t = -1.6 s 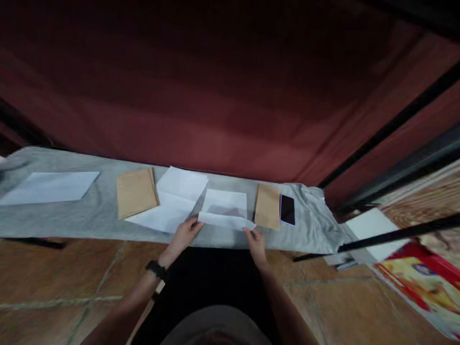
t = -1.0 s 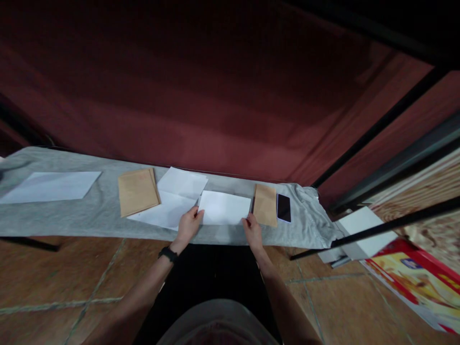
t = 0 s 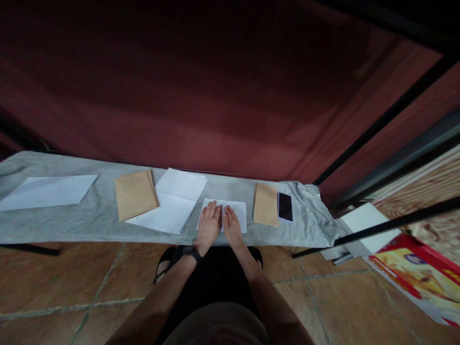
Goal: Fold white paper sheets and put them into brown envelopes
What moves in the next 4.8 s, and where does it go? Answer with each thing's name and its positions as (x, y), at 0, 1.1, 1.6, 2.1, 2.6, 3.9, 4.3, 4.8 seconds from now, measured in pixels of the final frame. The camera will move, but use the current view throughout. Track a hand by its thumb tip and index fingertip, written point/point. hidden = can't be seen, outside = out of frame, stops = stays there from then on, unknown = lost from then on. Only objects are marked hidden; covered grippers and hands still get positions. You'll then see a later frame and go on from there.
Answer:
left hand: (216, 218)/(219, 207) (217, 212)/(213, 201) (218, 213)/(213, 201) (231, 236)/(231, 222) (216, 237)/(211, 220) (224, 228)/(222, 216) (230, 213)/(229, 202) (222, 214)/(218, 203)
right hand: (225, 215)/(223, 208) (226, 212)/(232, 203) (234, 228)/(240, 216) (236, 229)/(241, 217) (236, 230)/(242, 218) (230, 234)/(233, 221) stops

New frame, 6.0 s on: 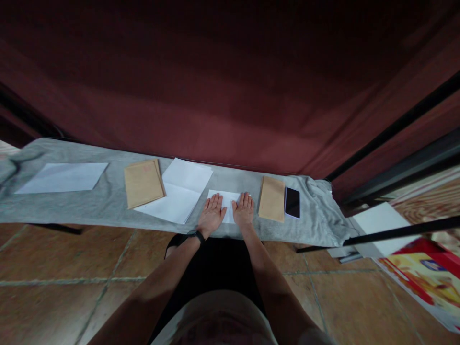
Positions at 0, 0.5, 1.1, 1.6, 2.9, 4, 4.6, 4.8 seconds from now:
right hand: (234, 201)/(244, 194) (227, 215)/(229, 205) (233, 218)/(240, 206) (237, 221)/(244, 210) (241, 228)/(248, 216) (239, 229)/(246, 216) (226, 214)/(228, 206) (227, 214)/(229, 206)

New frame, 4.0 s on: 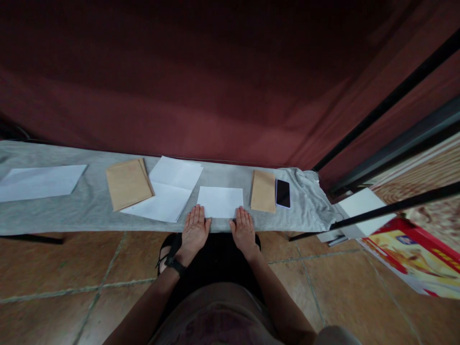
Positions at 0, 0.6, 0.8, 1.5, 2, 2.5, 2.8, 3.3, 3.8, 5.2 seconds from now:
left hand: (208, 221)/(202, 209) (219, 214)/(221, 203) (218, 214)/(221, 203) (212, 210)/(207, 199) (209, 212)/(203, 201) (219, 208)/(221, 197) (218, 204)/(219, 194) (220, 202)/(220, 192) (220, 201)/(220, 191) (216, 201)/(207, 191)
right hand: (232, 223)/(238, 210) (218, 210)/(220, 201) (219, 210)/(221, 201) (226, 212)/(234, 201) (232, 217)/(239, 206) (220, 207)/(221, 199) (220, 203)/(221, 195) (222, 199)/(224, 192) (225, 198)/(231, 189) (225, 198)/(231, 189)

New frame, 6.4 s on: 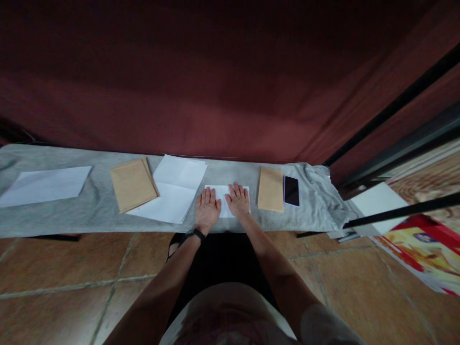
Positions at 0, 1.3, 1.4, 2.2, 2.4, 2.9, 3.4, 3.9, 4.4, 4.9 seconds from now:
right hand: (227, 196)/(230, 186) (234, 194)/(243, 185) (234, 196)/(244, 187) (234, 207)/(244, 197) (234, 210)/(245, 199) (236, 214)/(243, 203) (219, 206)/(220, 197) (228, 194)/(231, 186) (235, 201)/(243, 191) (237, 208)/(244, 196)

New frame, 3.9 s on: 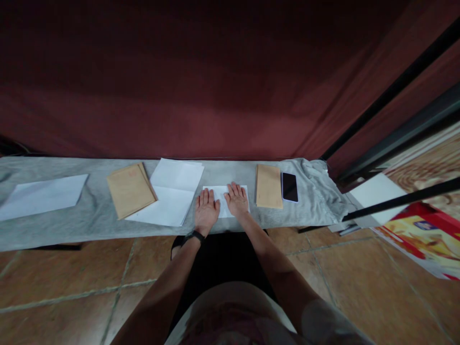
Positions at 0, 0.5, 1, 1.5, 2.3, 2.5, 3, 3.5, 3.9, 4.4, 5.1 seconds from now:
right hand: (226, 194)/(229, 185) (233, 200)/(241, 190) (236, 207)/(243, 195) stops

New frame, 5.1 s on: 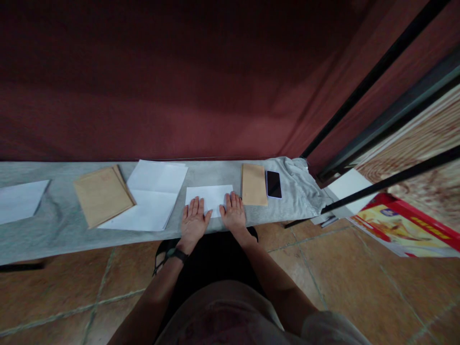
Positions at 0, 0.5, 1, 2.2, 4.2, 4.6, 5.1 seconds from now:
left hand: (209, 212)/(202, 200) (208, 214)/(197, 201) (207, 214)/(197, 202) (210, 219)/(216, 211) (225, 202)/(226, 192) (215, 194)/(213, 185) (205, 225)/(212, 214)
right hand: (221, 207)/(228, 195) (222, 207)/(228, 195) (214, 213)/(218, 200) (229, 212)/(230, 202) (227, 213)/(227, 213) (226, 211)/(227, 211) (227, 216)/(229, 215)

